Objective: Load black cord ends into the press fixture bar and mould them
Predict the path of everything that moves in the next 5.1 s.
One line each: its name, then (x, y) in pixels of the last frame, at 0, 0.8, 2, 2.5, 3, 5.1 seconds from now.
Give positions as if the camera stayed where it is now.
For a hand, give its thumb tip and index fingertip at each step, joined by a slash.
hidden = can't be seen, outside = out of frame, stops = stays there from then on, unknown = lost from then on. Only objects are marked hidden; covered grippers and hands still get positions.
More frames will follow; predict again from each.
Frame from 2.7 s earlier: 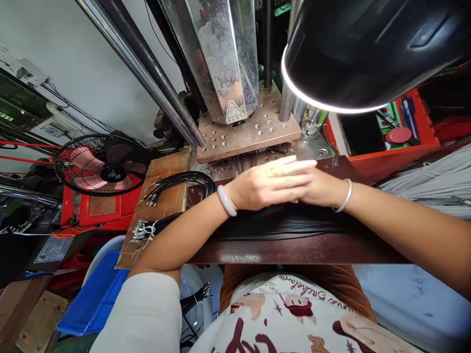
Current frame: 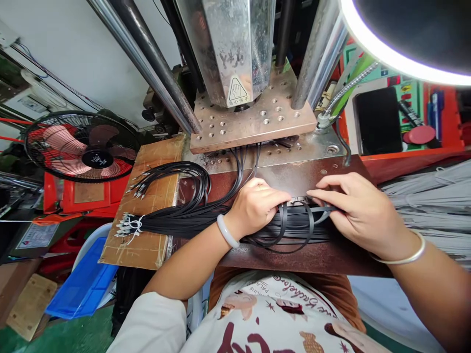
small bunch of black cords: (283, 227) (282, 228) (284, 233) (283, 235) (284, 237) (278, 236)
left hand: (276, 200)/(290, 203) (274, 199)/(286, 204) (273, 204)/(276, 208) (268, 201)/(276, 203) (272, 201)/(273, 203) (182, 182)/(186, 173)
right hand: (329, 203)/(307, 199) (324, 206)/(302, 203) (332, 203)/(323, 199) (324, 205)/(307, 204) (344, 238)/(342, 227) unknown

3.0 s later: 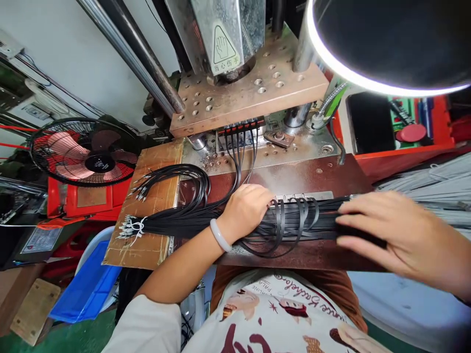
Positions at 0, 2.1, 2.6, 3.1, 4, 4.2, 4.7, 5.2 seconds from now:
slotted metal fixture bar: (302, 198) (289, 197) (289, 197) (289, 197) (289, 197) (284, 195) (244, 125) (246, 138)
slotted metal fixture bar: (239, 129) hidden hidden (260, 160) (266, 163) stops
small bunch of black cords: (237, 175) hidden hidden (263, 183) (160, 178) (154, 180) hidden hidden
small bunch of black cords: (281, 233) (276, 232) (276, 232) (276, 232) (276, 232) (275, 231) (235, 172) (235, 173)
left hand: (269, 198)/(270, 201) (181, 182)/(185, 173) unknown

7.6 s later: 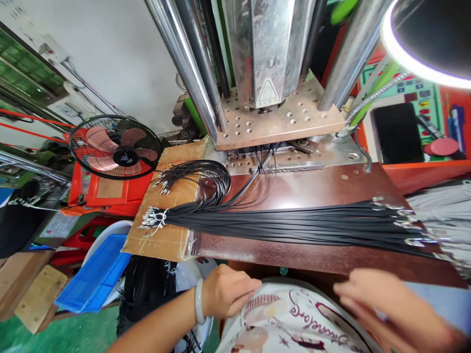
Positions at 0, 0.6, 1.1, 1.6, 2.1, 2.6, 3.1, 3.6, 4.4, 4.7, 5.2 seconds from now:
slotted metal fixture bar: (288, 169) (307, 172) (318, 171) (318, 171) (302, 199) (322, 205) stops
small bunch of black cords: hidden hidden (296, 193) (287, 198) (267, 183) (274, 190) (288, 204) (293, 225) (299, 231) (297, 230) (295, 227)
left hand: (249, 286)/(261, 278) (270, 216)/(265, 206) (300, 214)/(288, 212) (309, 178)/(320, 170) (299, 161)/(298, 163) (299, 176)/(300, 173) (299, 183)/(301, 185) (292, 193)/(309, 194) (293, 198)/(291, 200) (290, 189)/(295, 191) (306, 190)/(321, 187)
right hand: (347, 289)/(327, 278) (344, 165)/(338, 161) (445, 190)/(439, 172) (350, 185)/(330, 179) (309, 193)/(302, 186) (303, 190)/(311, 200) (324, 187)/(325, 192) (331, 204)/(317, 207) (340, 202)/(328, 207) (335, 202)/(325, 207) (326, 195)/(322, 190)

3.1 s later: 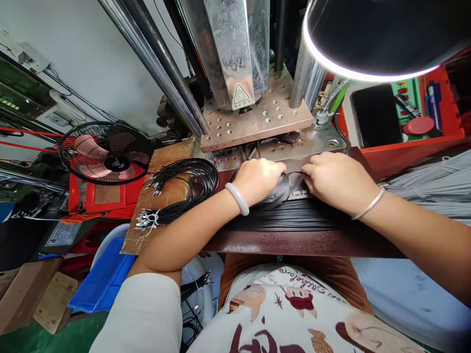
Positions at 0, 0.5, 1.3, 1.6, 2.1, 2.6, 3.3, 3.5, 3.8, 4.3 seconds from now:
slotted metal fixture bar: (294, 194) (292, 192) (298, 191) (295, 192) (295, 192) (279, 197) (304, 193) (306, 194) (305, 194) (294, 195)
small bunch of black cords: (280, 194) (285, 210) (294, 215) (290, 214) (286, 213) (275, 217) (285, 219) (287, 220) stops
left hand: (279, 174)/(282, 176) (273, 185)/(289, 184) (274, 189)/(274, 192) (269, 181)/(276, 183) (282, 181)/(296, 177) (265, 187)/(277, 181) (264, 194)/(275, 196) (271, 199)/(276, 201) (269, 194)/(280, 186) (254, 185)/(261, 174)
right hand: (304, 176)/(306, 181) (308, 193)/(297, 196) (316, 190)/(307, 195) (312, 190)/(304, 196) (301, 184)/(299, 179) (284, 191)/(282, 197) (357, 194)/(356, 194) (368, 191)/(368, 200) (337, 186)/(329, 185) (329, 185)/(322, 187)

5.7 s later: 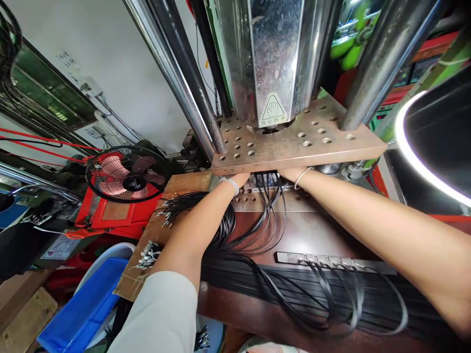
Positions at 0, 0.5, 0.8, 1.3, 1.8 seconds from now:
slotted metal fixture bar: hidden hidden (270, 181) (285, 194) (292, 209)
small bunch of black cords: hidden hidden (280, 219) (296, 229) (183, 202)

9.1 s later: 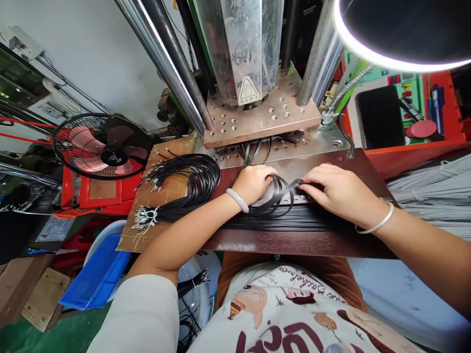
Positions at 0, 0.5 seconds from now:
small bunch of black cords: (277, 196) (291, 225)
left hand: (269, 177)/(278, 177) (277, 194)/(291, 197)
right hand: (302, 185)/(301, 189) (309, 197)/(302, 198)

